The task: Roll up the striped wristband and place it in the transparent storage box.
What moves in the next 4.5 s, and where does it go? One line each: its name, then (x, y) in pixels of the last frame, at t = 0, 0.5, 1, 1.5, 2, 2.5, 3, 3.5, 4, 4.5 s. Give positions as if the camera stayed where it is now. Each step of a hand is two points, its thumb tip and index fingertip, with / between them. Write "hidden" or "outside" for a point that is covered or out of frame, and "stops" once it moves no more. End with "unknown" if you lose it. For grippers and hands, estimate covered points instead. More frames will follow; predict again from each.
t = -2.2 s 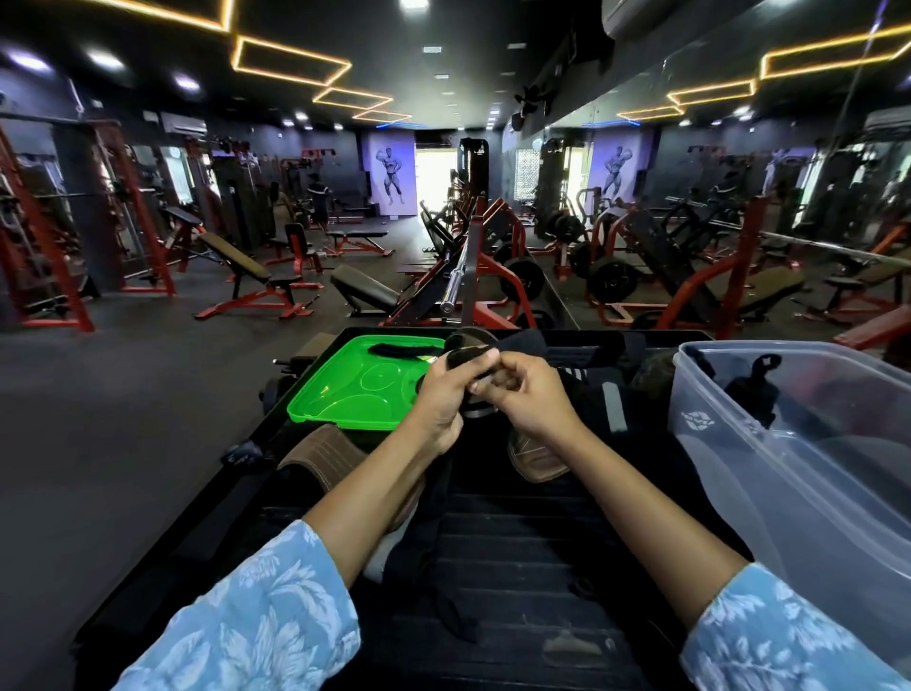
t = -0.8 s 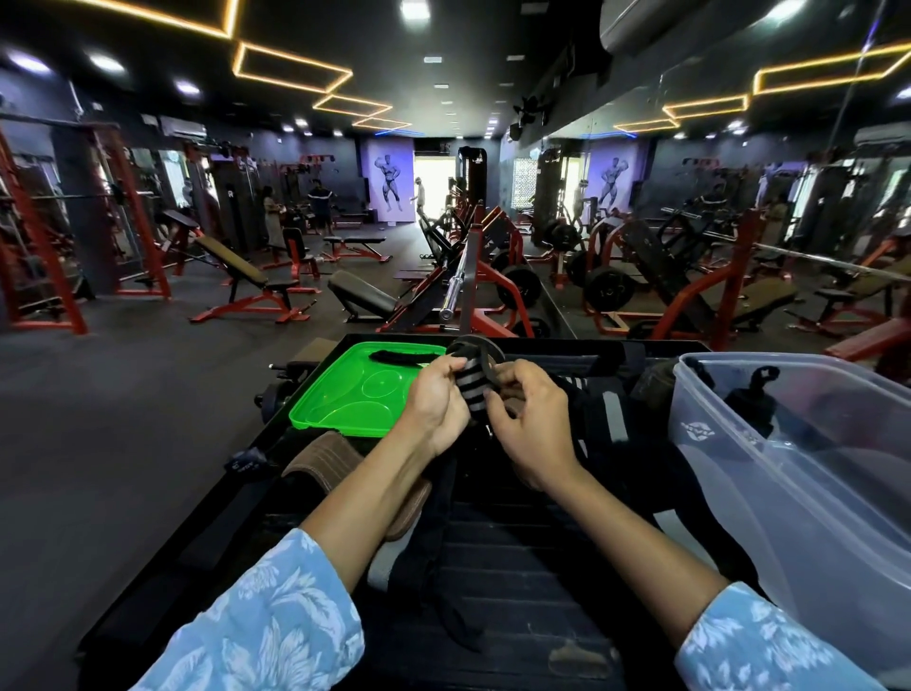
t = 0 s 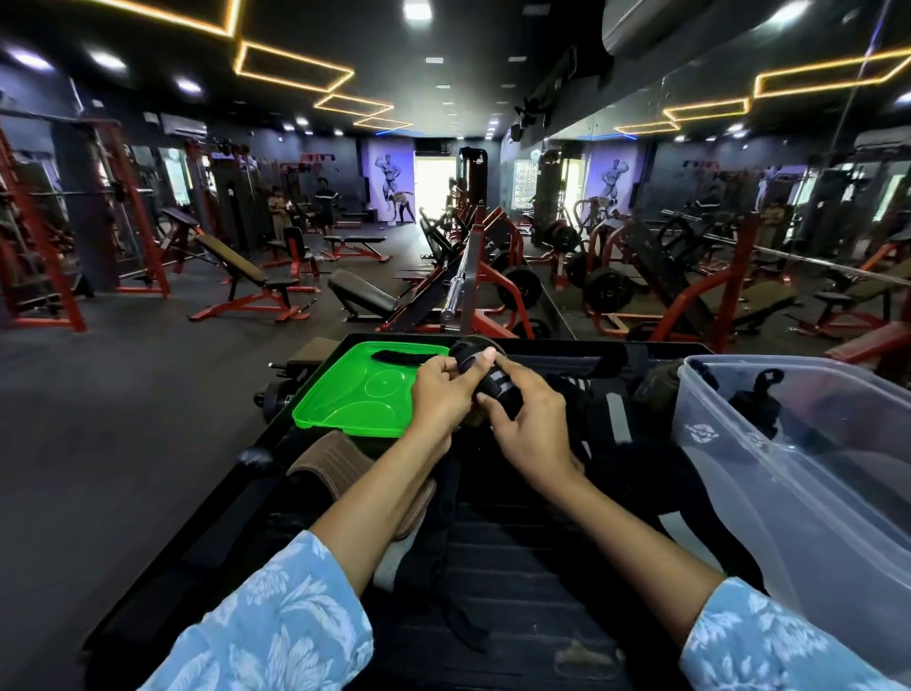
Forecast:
black and grey striped wristband: (497, 385) (515, 359) (498, 363) (502, 373) (507, 362) (493, 371) (499, 399) (579, 391) (766, 397) (738, 431)
left hand: (492, 346)/(476, 370) (491, 356)/(485, 346) (490, 356)/(500, 356) (496, 373)/(489, 356) (502, 356)/(509, 367) (496, 390)/(508, 376) (496, 359)/(535, 389) (563, 334)/(610, 402) (735, 358)/(759, 378) (720, 397)/(711, 394)
right hand: (482, 396)/(497, 355) (502, 378)/(510, 340) (502, 389)/(493, 346) (505, 374)/(505, 357) (502, 394)/(521, 330) (502, 380)/(508, 373) (493, 384)/(504, 365) (592, 303)/(588, 334) (795, 384)/(781, 359) (772, 447)/(740, 416)

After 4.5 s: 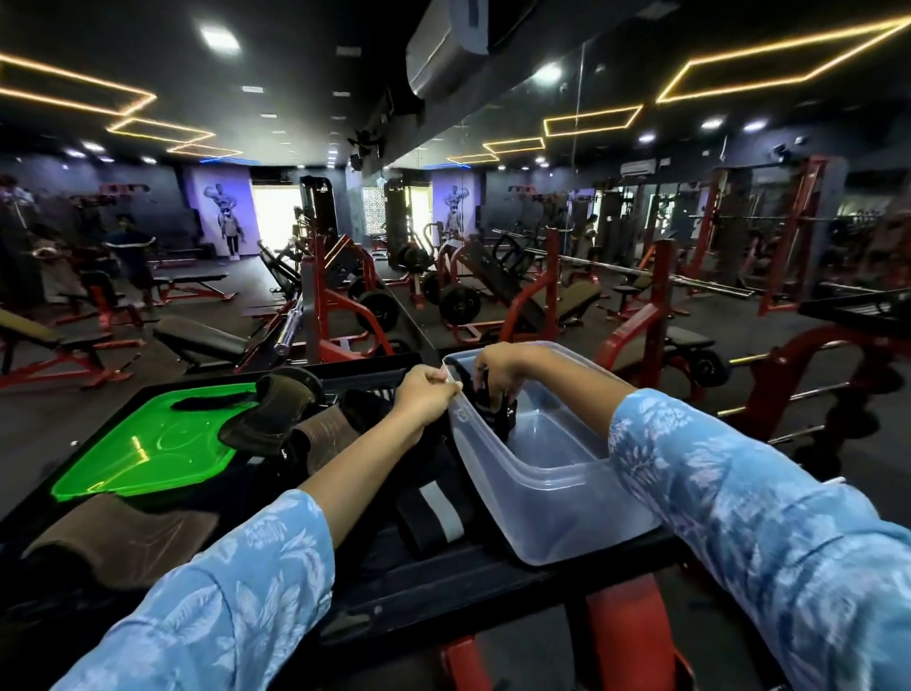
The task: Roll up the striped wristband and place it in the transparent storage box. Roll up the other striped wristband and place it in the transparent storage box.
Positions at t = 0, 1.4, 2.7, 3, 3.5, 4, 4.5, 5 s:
black and grey striped wristband: (379, 400) (379, 400) (379, 400) (379, 400) (342, 413) (348, 411) (349, 414) (298, 451)
left hand: (459, 382)/(452, 381) (346, 416)/(354, 419) (326, 428)/(342, 418) (335, 454)/(327, 425) (323, 465)/(323, 424) (337, 464)/(330, 434) (353, 474)/(347, 444) (319, 393)/(350, 416)
right hand: (497, 413)/(482, 394) (362, 408)/(369, 412) (319, 470)/(335, 469) (379, 441)/(381, 440) (386, 404)/(386, 401) (357, 451)/(380, 428) (367, 451)/(381, 453) (325, 376)/(315, 390)

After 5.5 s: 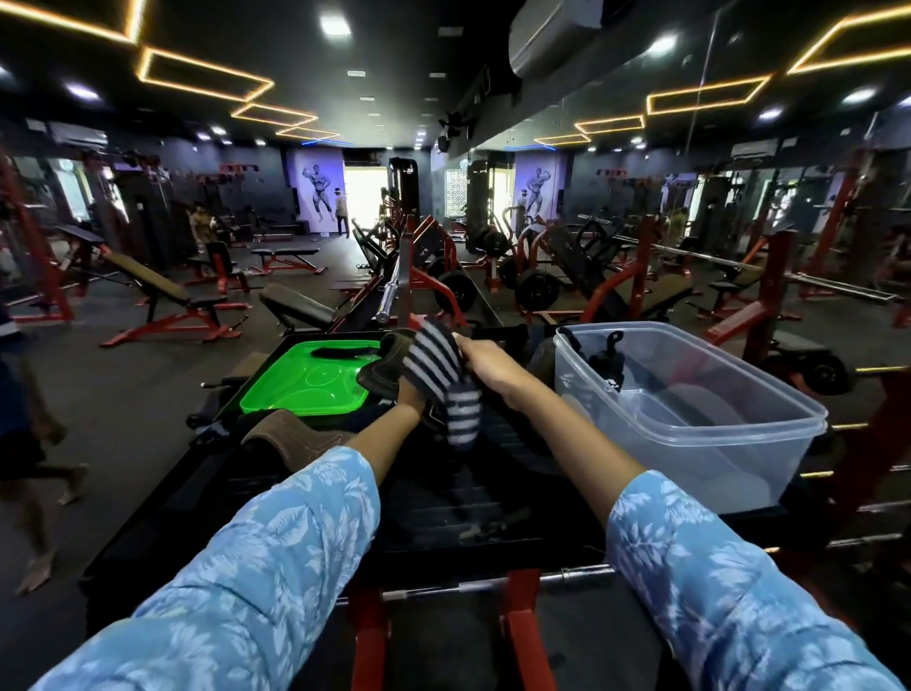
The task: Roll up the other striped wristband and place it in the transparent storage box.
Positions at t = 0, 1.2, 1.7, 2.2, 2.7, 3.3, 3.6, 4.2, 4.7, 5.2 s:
black and grey striped wristband: (444, 380) (422, 408) (443, 399) (412, 416) (417, 398) (384, 399) (388, 411) (391, 408) (394, 401) (398, 399)
left hand: (380, 352)/(362, 334) (404, 353)/(409, 361) (432, 433)/(428, 425) (376, 379)/(393, 374) (415, 328)/(406, 310) (391, 336)/(390, 332) (397, 353)/(404, 356) (410, 326)/(407, 356) (408, 350)/(414, 351) (409, 343)/(416, 353)
right hand: (447, 331)/(441, 364) (442, 364)/(447, 364) (482, 335)/(481, 339) (420, 397)/(452, 400) (423, 333)/(416, 332) (417, 339)/(437, 354) (409, 351)/(407, 347) (422, 350)/(411, 344) (416, 344)/(419, 352) (425, 350)/(421, 343)

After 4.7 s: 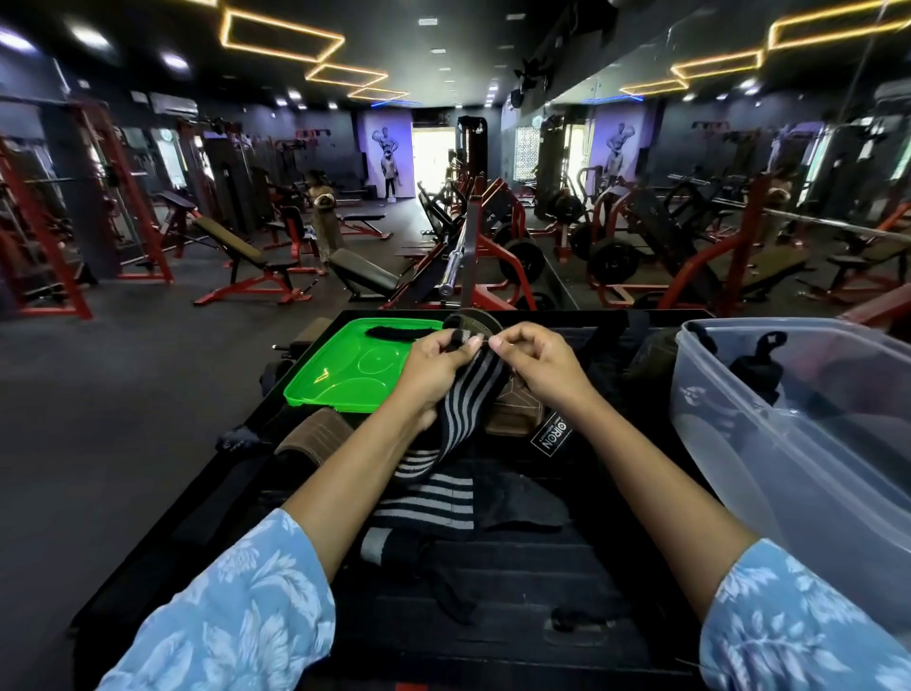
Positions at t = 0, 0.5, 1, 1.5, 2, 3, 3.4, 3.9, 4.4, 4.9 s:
black and grey striped wristband: (458, 413) (464, 412) (461, 414) (465, 408) (464, 409) (461, 408) (466, 402) (461, 406) (468, 385) (479, 445)
left hand: (479, 345)/(487, 348) (481, 338)/(490, 352) (483, 349)/(490, 356) (485, 353)/(489, 347) (471, 356)/(485, 356) (473, 358)/(473, 335) (480, 334)/(487, 359) (472, 345)/(481, 354) (463, 333)/(464, 333) (473, 329)/(481, 340)
right hand: (490, 340)/(493, 349) (502, 348)/(497, 339) (503, 351)/(490, 345) (507, 338)/(489, 348) (506, 349)/(487, 346) (496, 359)/(487, 345) (515, 355)/(496, 339) (488, 346)/(493, 337) (529, 322)/(520, 307) (484, 374)/(467, 348)

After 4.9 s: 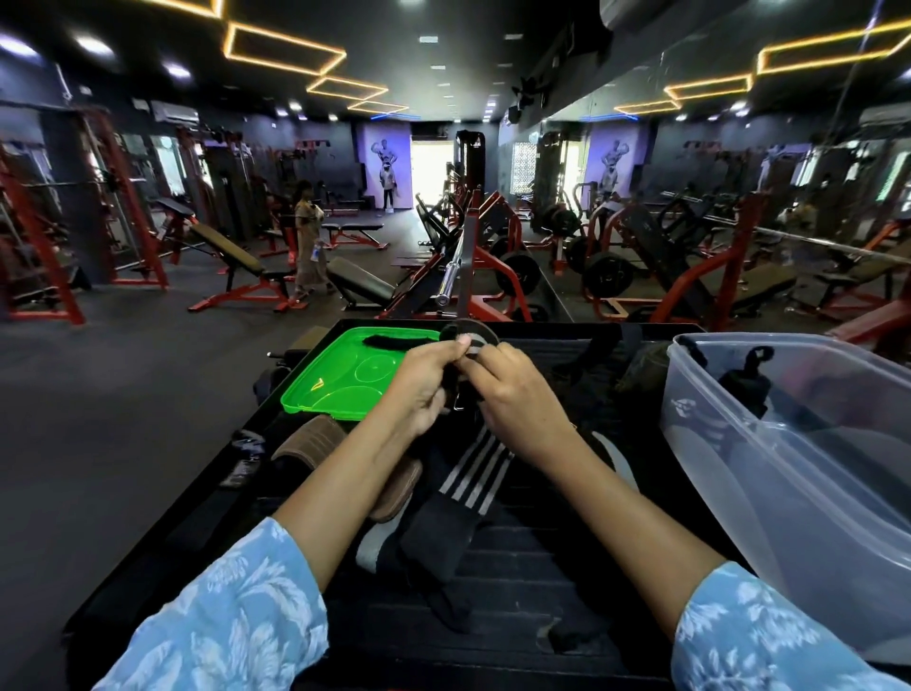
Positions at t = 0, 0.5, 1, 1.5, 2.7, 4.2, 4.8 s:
black and grey striped wristband: (474, 453) (485, 413) (493, 401) (485, 408) stops
left hand: (470, 339)/(477, 350) (487, 350)/(493, 350) (483, 367)/(500, 350) (438, 311)/(498, 357) (437, 327)/(463, 370) (469, 364)/(487, 374) (427, 315)/(501, 364)
right hand: (480, 384)/(464, 358) (490, 348)/(498, 352) (482, 354)/(495, 341) (456, 373)/(465, 362) (471, 377)/(488, 371) (461, 382)/(487, 370) (457, 390)/(462, 375)

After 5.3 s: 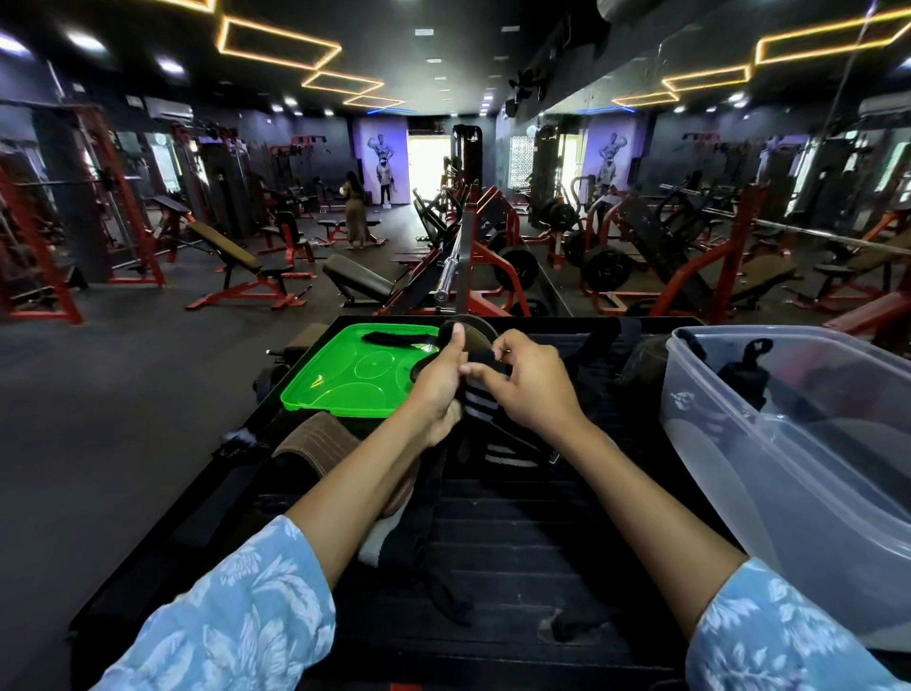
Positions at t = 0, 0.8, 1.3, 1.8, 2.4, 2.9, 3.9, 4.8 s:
black and grey striped wristband: (484, 403) (474, 380) (478, 380) (476, 370) (476, 374) (480, 373) (473, 382) (487, 372)
left hand: (463, 328)/(496, 363) (444, 335)/(468, 356) (440, 325)/(467, 365) (435, 309)/(484, 353) (431, 314)/(514, 369) (469, 348)/(484, 355) (428, 313)/(479, 352) (462, 337)/(493, 357)
right hand: (461, 365)/(497, 365) (446, 380)/(450, 353) (448, 388)/(465, 377) (455, 372)/(475, 365) (453, 389)/(467, 370) (451, 378)/(480, 355) (450, 397)/(461, 378) (465, 370)/(494, 367)

